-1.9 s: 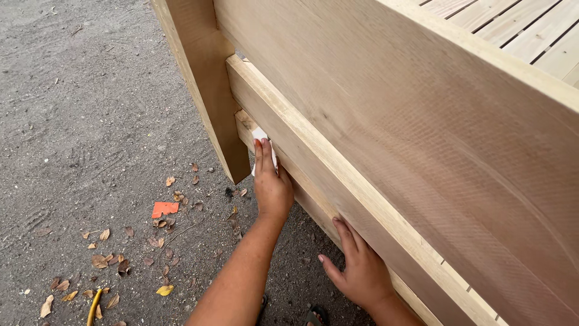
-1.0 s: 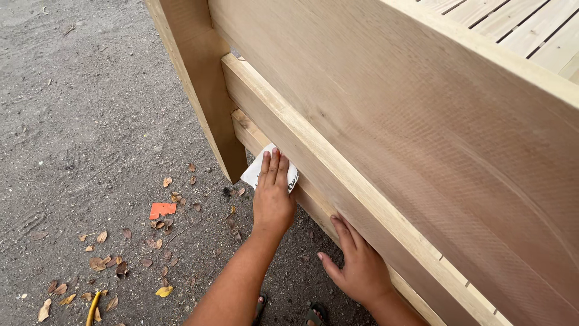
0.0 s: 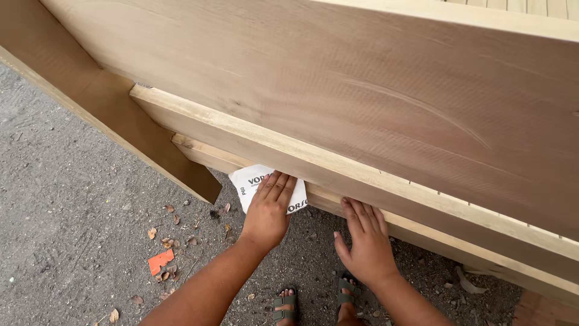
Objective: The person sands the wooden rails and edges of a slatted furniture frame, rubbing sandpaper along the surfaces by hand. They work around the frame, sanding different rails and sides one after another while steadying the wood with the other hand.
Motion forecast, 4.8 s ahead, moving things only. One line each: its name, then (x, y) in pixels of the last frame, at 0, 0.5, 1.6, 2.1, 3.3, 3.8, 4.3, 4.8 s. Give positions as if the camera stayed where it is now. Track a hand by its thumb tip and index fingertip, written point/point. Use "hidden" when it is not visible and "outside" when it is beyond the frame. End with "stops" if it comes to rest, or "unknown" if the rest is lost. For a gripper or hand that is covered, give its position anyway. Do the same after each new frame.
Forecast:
white-backed orange sandpaper sheet: (264, 188) (372, 228) (241, 188) (377, 242) (310, 211) (286, 205) (392, 245) (528, 288)
left hand: (287, 210)/(293, 176) (399, 247)/(422, 223) (244, 175)/(253, 155) (377, 230)/(386, 211) (307, 203)/(318, 184) (286, 194)/(292, 175) (393, 235)/(398, 214) (518, 280)/(542, 261)
right hand: (337, 233)/(346, 199) (429, 256)/(431, 244) (255, 190)/(251, 190) (390, 242)/(381, 241) (319, 211)/(314, 216) (301, 207)/(299, 210) (411, 247)/(404, 249) outside

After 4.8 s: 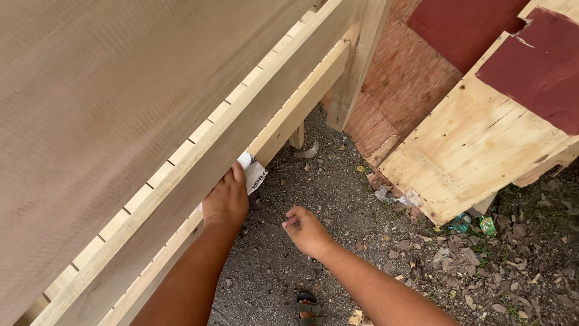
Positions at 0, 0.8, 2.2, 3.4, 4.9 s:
white-backed orange sandpaper sheet: (250, 174) (298, 193) (314, 104) (329, 94) (317, 101)
left hand: (240, 180)/(231, 154) (304, 187)/(303, 178) (306, 97)/(297, 97) (293, 101)/(287, 100) (292, 102)/(289, 105)
right hand: (278, 221)/(284, 212) (277, 225)/(316, 179) (304, 105)/(322, 93) (322, 89)/(328, 84) (298, 112)/(307, 88)

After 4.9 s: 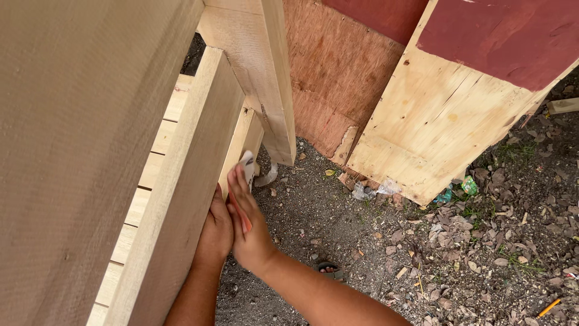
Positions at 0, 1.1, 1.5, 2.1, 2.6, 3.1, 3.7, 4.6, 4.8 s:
white-backed orange sandpaper sheet: (247, 181) (249, 203) (245, 233) (268, 152) (267, 147) (259, 157) (244, 203) (267, 171) (271, 136)
right hand: (228, 207)/(227, 171) (241, 202)/(251, 181) (229, 223)/(244, 198) (259, 152)/(246, 153) (255, 146)/(241, 157) (246, 158)/(255, 135) (218, 223)/(232, 188) (228, 189)/(223, 161) (239, 165)/(231, 142)

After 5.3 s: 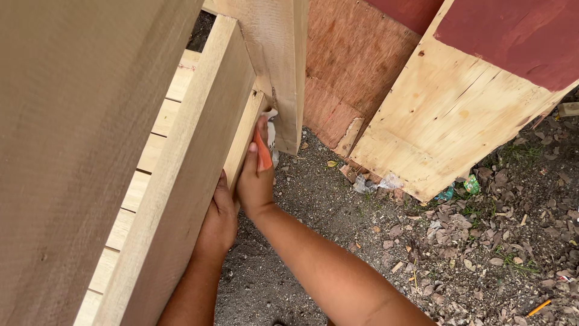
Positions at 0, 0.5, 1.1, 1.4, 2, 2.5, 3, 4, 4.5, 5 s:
white-backed orange sandpaper sheet: (265, 147) (268, 142) (266, 151) (248, 212) (261, 174) (257, 183) (226, 256) outside (226, 295) (226, 288)
left hand: (221, 173)/(216, 163) (223, 172)/(215, 165) (223, 173)/(217, 164) (223, 173)/(219, 167) (228, 170)/(220, 163) (229, 186)/(221, 180) (186, 281)/(180, 272) (193, 276)/(191, 250) (195, 270)/(191, 248) (200, 269)/(187, 246)
right hand: (251, 143)/(256, 119) (259, 140)/(264, 119) (256, 149)/(263, 129) (233, 208)/(246, 182) (250, 168)/(258, 146) (238, 178)/(253, 149) (214, 251)/(227, 215) outside/(170, 301) (208, 286)/(200, 262) (215, 281)/(198, 264)

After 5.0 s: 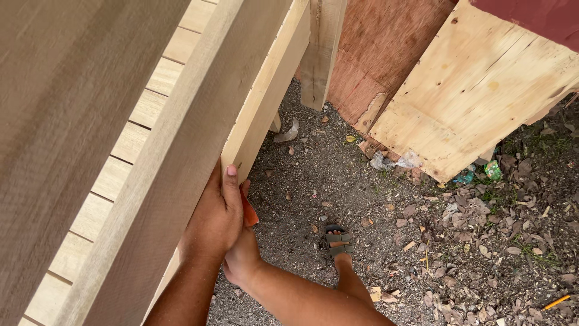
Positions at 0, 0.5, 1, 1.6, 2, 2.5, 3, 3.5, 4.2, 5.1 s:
white-backed orange sandpaper sheet: (249, 210) (254, 190) (263, 164) (274, 142) (266, 131) (247, 161) (288, 99) (216, 230) outside (168, 312)
left hand: (232, 168)/(218, 157) (233, 169)/(216, 158) (235, 169)/(216, 157) (229, 170)/(217, 158) (236, 169)/(222, 150) (250, 177)/(232, 150) (252, 180)/(221, 161) (262, 272)/(195, 261) outside (146, 314)/outside
right hand: (240, 198)/(223, 187) (226, 185)/(222, 174) (256, 155)/(228, 155) (269, 138)/(242, 141) (257, 116)/(276, 92) (225, 166)/(250, 130) (240, 117)/(243, 85) (239, 262)/(220, 260) (217, 204)/(191, 190) (180, 184)/(171, 200)

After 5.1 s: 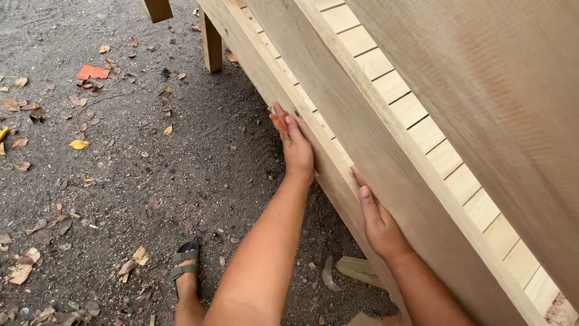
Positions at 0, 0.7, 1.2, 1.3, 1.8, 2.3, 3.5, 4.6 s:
white-backed orange sandpaper sheet: (280, 122) (282, 132) (295, 156) (294, 155) (280, 138) (278, 140) (276, 97) (283, 128)
left hand: (292, 113)/(278, 97) (289, 115)/(271, 102) (306, 150)/(299, 143) (299, 149)/(305, 141) (283, 135)/(303, 139) (284, 136)/(303, 132) (291, 96)/(283, 71) (312, 135)/(318, 111)
right hand: (365, 188)/(353, 171) (367, 185)/(356, 165) (367, 186)/(357, 165) (366, 186)/(357, 165) (362, 189)/(357, 166) (358, 191)/(357, 165) (350, 196)/(355, 167) (369, 241)/(390, 210)

